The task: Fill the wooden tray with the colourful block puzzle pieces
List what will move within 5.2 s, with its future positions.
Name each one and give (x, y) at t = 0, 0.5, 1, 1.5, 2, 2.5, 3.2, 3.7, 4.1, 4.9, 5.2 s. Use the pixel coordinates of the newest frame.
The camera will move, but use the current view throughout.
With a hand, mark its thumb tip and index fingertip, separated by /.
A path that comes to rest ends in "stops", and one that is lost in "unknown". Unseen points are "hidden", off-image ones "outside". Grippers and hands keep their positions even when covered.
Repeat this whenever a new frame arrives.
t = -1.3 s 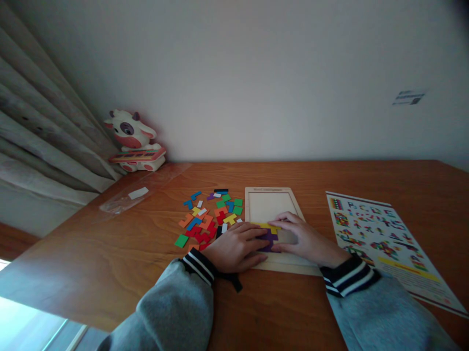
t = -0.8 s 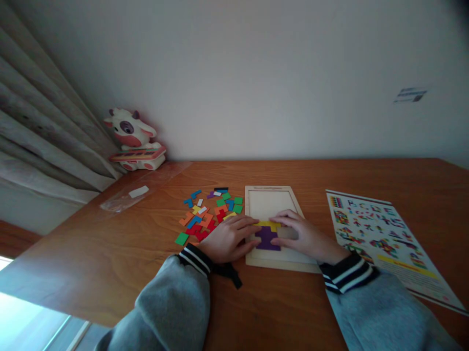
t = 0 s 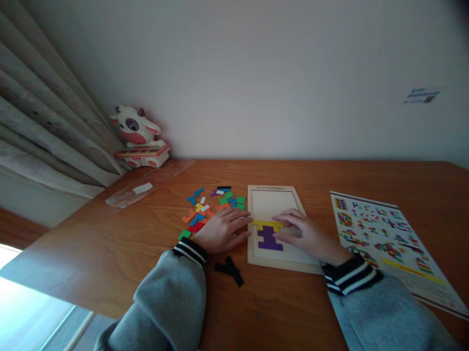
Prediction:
blue T-shaped puzzle piece: (197, 219) (196, 217) (194, 215) (197, 218) (216, 220) (246, 222) (264, 229) (258, 233) stops
left hand: (249, 234)/(256, 222) (208, 206)/(209, 201) (202, 212)/(197, 212) (199, 218)/(204, 217) (215, 207)/(222, 201) (244, 224)/(246, 220) (257, 236)/(263, 235) (259, 242)/(263, 240) (256, 242)/(260, 240) (257, 249)/(263, 243) (258, 250)/(264, 242)
right hand: (276, 234)/(272, 220) (292, 211)/(289, 207) (295, 210)/(292, 205) (295, 211)/(292, 205) (294, 211)/(291, 206) (286, 217)/(283, 211) (271, 226)/(266, 223) (278, 218)/(274, 218) (274, 239)/(272, 222) (271, 248)/(269, 225) (272, 248)/(269, 226)

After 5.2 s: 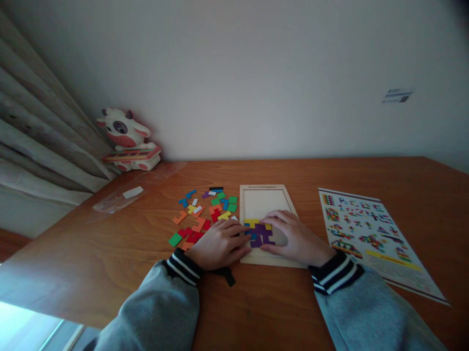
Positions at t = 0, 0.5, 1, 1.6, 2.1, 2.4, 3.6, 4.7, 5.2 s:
left hand: (248, 250)/(255, 241) (248, 253)/(253, 242) (248, 251)/(252, 240) (247, 251)/(252, 241) (256, 255)/(262, 230) (254, 251)/(262, 237) (254, 245)/(259, 234) (188, 206)/(186, 201) (198, 203)/(200, 200)
right hand: (263, 247)/(260, 225) (264, 248)/(259, 225) (266, 248)/(259, 232) (262, 249)/(255, 224) (260, 247)/(257, 220) (260, 247)/(257, 220) (260, 245)/(256, 223) (270, 224)/(265, 212) (270, 222)/(266, 210)

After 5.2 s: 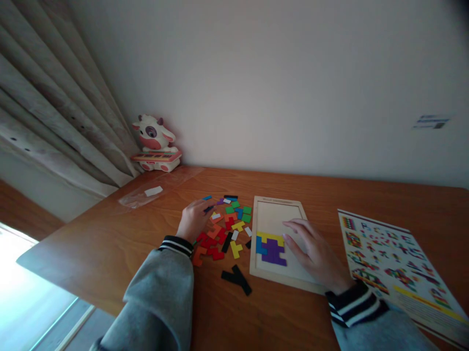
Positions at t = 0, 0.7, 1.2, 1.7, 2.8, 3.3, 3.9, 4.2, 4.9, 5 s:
blue T-shaped puzzle piece: (208, 209) (276, 245) (275, 245) (293, 248) (284, 248) stops
left hand: (216, 208)/(217, 206) (271, 253)/(277, 246) (271, 238)/(271, 245) (275, 265)/(284, 259) (276, 275)/(284, 264) (266, 262)/(272, 254) (267, 260)/(271, 256) (267, 258)/(272, 251) (240, 224)/(240, 217) (240, 224)/(240, 216)
right hand: (287, 238)/(283, 225) (277, 250)/(272, 249) (285, 245)/(279, 244) (293, 239)/(289, 237) (284, 255)/(283, 245) (284, 262)/(281, 244) (282, 263)/(279, 248) (283, 259)/(281, 248) (296, 231)/(292, 230) (296, 231)/(292, 230)

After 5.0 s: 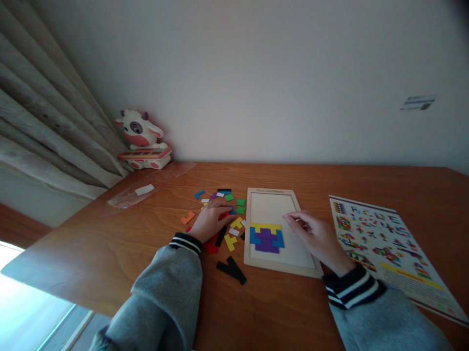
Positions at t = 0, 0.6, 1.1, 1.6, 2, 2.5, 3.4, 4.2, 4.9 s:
blue L-shaped puzzle piece: (232, 212) (248, 219) (270, 229) (267, 231) (270, 240) (270, 236) (255, 250) (258, 255) (259, 255)
left hand: (234, 217)/(234, 209) (252, 233)/(248, 215) (263, 235)/(263, 224) (263, 238)/(265, 226) (265, 241)/(268, 234) (267, 249)/(270, 230) (256, 231)/(259, 229) (256, 254)/(266, 234) (256, 252)/(267, 233)
right hand: (288, 219)/(284, 219) (280, 227)/(276, 221) (270, 235)/(267, 235) (271, 238)/(270, 230) (269, 252)/(264, 236) (269, 237)/(267, 235) (261, 258)/(258, 261) (271, 238)/(265, 234) (274, 233)/(268, 227)

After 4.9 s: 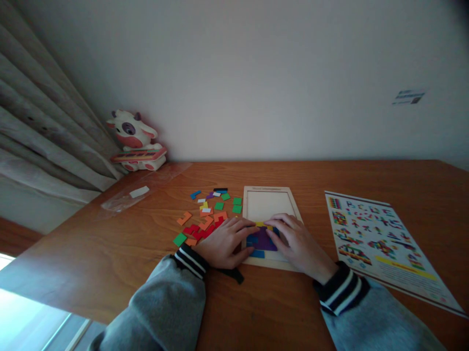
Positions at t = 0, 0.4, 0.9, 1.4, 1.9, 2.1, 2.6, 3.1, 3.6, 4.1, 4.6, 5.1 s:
blue L-shaped puzzle piece: (196, 194) (196, 194) (196, 194) (196, 194) (194, 197) (195, 197) (193, 198) (202, 197) (271, 231) (278, 230) (275, 252) (279, 258)
left hand: (253, 251)/(264, 231) (253, 251)/(264, 237) (254, 250)/(261, 238) (193, 201)/(197, 194) (198, 201)/(196, 203) (197, 201)/(196, 197) (198, 201)/(199, 196) (203, 199)/(207, 196) (259, 238)/(262, 233) (261, 246)/(266, 241) (263, 249)/(267, 249) (267, 267)/(275, 259)
right hand: (271, 231)/(265, 225) (274, 229)/(264, 224) (271, 231)/(265, 227) (271, 230)/(265, 225) (271, 229)/(266, 223) (273, 228)/(268, 222) (274, 228)/(270, 222) (273, 228)/(270, 221) (267, 234)/(266, 234) (277, 233)/(274, 232) (279, 253)/(278, 258) (280, 268)/(280, 250)

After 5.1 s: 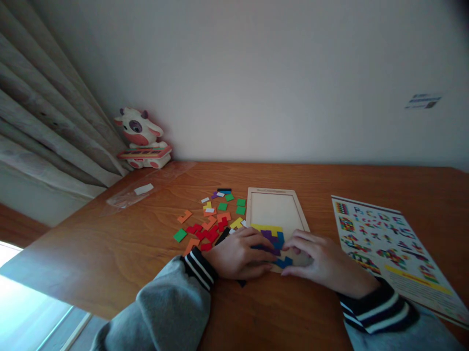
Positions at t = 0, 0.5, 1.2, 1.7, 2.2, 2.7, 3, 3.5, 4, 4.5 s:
left hand: (271, 270)/(279, 263) (272, 275)/(275, 269) (263, 248)/(270, 236) (265, 250)/(270, 240) (263, 248)/(270, 240) (263, 248)/(269, 240) (262, 245)/(268, 240) (243, 232)/(250, 228) (236, 272)/(229, 241) (228, 281)/(227, 259)
right hand: (283, 272)/(284, 254) (284, 266)/(287, 249) (287, 244)/(277, 229) (281, 245)/(276, 229) (280, 255)/(275, 230) (279, 256)/(275, 231) (285, 238)/(279, 229) (300, 244)/(293, 239) (302, 291)/(313, 257) (304, 306)/(313, 270)

